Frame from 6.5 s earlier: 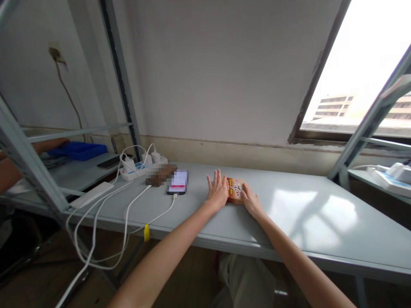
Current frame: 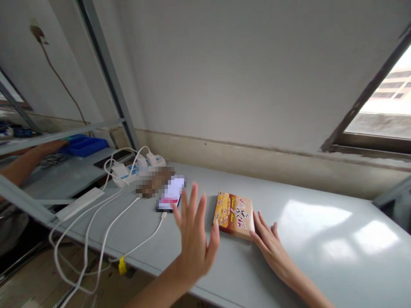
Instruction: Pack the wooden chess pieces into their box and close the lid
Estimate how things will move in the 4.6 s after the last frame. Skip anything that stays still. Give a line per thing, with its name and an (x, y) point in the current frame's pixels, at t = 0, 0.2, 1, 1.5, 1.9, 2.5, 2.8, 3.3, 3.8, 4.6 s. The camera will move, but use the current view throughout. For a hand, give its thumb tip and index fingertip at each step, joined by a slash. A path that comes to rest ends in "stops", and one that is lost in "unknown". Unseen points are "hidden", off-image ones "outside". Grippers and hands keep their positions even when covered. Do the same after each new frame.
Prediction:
printed yellow box lid: (233, 215) (234, 214) (285, 205) (323, 197) (313, 203) stops
round wooden piece, red character: hidden hidden (252, 202) (252, 202) (252, 202) (253, 203) (268, 205) (270, 203) stops
round wooden piece, red character: hidden hidden (253, 209) (253, 209) (253, 209) (253, 209) (253, 209) (250, 204) (277, 214) (276, 210)
round wooden piece, red character: hidden hidden (254, 216) (254, 216) (254, 216) (254, 216) (254, 216) (254, 216) (254, 216) (269, 213)

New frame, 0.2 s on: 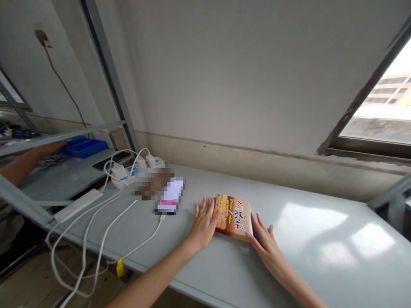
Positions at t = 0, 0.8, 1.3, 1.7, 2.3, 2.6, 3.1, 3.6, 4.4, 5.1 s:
printed yellow box lid: (232, 216) (282, 206) (319, 199) (310, 205) stops
round wooden piece, red character: hidden (250, 204) (250, 204) (250, 204) (250, 204) (266, 206) (268, 204) stops
round wooden piece, red character: hidden (251, 211) (251, 211) (251, 211) (251, 211) (251, 211) (248, 206) (274, 215) (273, 212) (272, 209)
round wooden piece, red character: hidden (252, 218) (252, 218) (252, 218) (252, 218) (252, 218) (252, 218) (252, 218) (266, 214) (278, 216)
left hand: (220, 211)/(215, 195) (225, 191)/(226, 193) (225, 196)/(228, 197) (225, 198)/(230, 197) (226, 198)/(228, 196) (224, 197)/(226, 198) (223, 193)/(227, 192) stops

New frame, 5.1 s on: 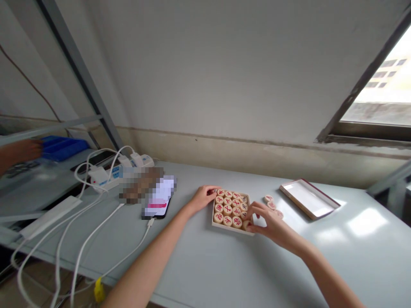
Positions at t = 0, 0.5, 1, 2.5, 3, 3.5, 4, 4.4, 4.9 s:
round wooden piece, red character: (247, 225) (284, 227) hidden hidden (298, 218) stops
round wooden piece, red character: (236, 196) (236, 196) (236, 196) (270, 194) stops
round wooden piece, red character: (236, 203) (236, 203) (236, 203) (236, 203) (245, 201) (256, 201) (268, 201) (277, 200) (277, 200)
round wooden piece, red character: (236, 211) (236, 211) (236, 211) (236, 211) (236, 211) (236, 211) (258, 206) (281, 209) (281, 209)
round wooden piece, red character: (237, 222) (237, 222) (237, 222) (237, 222) (237, 222) (237, 222) (237, 222) (237, 222) (269, 220)
right hand: (246, 225)/(247, 224) (282, 222)/(295, 226) (267, 202)/(260, 192) (267, 194)/(266, 191) (240, 203)/(237, 198) (261, 203)/(252, 193) (257, 208)/(254, 204) (246, 222)/(238, 213) (266, 220)/(262, 216)

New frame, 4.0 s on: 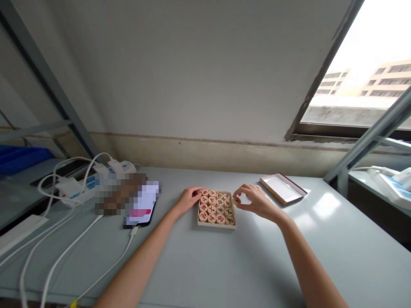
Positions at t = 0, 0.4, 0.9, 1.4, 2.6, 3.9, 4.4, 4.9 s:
round wooden piece, red character: (244, 195) (253, 194) (253, 194) (253, 194) hidden hidden hidden hidden
round wooden piece, red character: (237, 201) (256, 201) (256, 201) (256, 201) hidden hidden hidden hidden
round wooden piece, red character: (220, 219) (220, 219) (247, 212) (263, 209) stops
round wooden piece, red character: (212, 201) (212, 201) (212, 201) (212, 201) (226, 194) hidden (247, 198) (247, 198)
right hand: (237, 203)/(235, 200) (228, 217)/(221, 210) (245, 213)/(242, 210) (221, 198)/(212, 190) (226, 198)/(224, 194) (240, 213)/(232, 205) unknown

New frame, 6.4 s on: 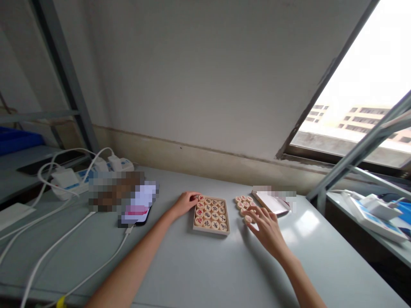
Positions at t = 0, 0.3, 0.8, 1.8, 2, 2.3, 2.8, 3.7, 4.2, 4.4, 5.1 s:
round wooden piece, red character: (201, 198) (198, 199) (194, 200) (217, 195) (234, 201) hidden hidden hidden hidden hidden hidden
round wooden piece, red character: (200, 205) hidden hidden hidden hidden hidden (208, 201) hidden hidden hidden hidden
round wooden piece, red character: (200, 212) (200, 212) hidden hidden hidden hidden hidden (192, 210) (228, 212) (239, 214) (238, 214)
round wooden piece, red character: (199, 221) (199, 221) (199, 221) (199, 221) (199, 221) (199, 221) (199, 221) (199, 221) (199, 221) (199, 221) (207, 211)
left hand: (198, 200)/(204, 196) (193, 201)/(199, 198) (190, 200)/(194, 198) stops
right hand: (250, 220)/(244, 213) (230, 215)/(224, 210) (199, 198)/(198, 196) (216, 196)/(215, 193) (233, 201)/(231, 200) (212, 205)/(205, 198) (204, 206)/(202, 202) (191, 215)/(184, 213) (228, 213)/(226, 213) (238, 213)/(234, 212) (207, 221)/(204, 216)

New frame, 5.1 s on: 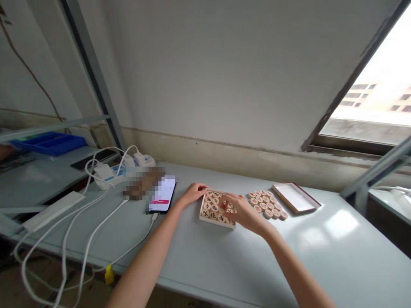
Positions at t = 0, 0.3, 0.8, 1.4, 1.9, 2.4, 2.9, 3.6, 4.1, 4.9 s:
square wooden chess box: (218, 210) (218, 210) (218, 210) (210, 210) stops
round wooden piece, red character: (224, 204) (263, 217) hidden hidden hidden hidden hidden hidden hidden hidden
round wooden piece, black character: hidden hidden hidden (225, 199) (225, 200) (224, 199) (239, 198) hidden hidden hidden
round wooden piece, black character: hidden hidden hidden hidden hidden hidden (222, 206) (222, 206) (247, 200) hidden
round wooden piece, black character: hidden hidden hidden hidden hidden hidden (220, 215) (220, 215) (220, 215) (232, 205)
right hand: (224, 213)/(221, 209) (262, 217)/(258, 214) (231, 198)/(227, 196) (225, 200)/(224, 200) (224, 198)/(223, 199) (224, 199)/(223, 197) (238, 195)/(237, 194) (221, 208)/(222, 203) (250, 198)/(252, 199) (233, 205)/(235, 204)

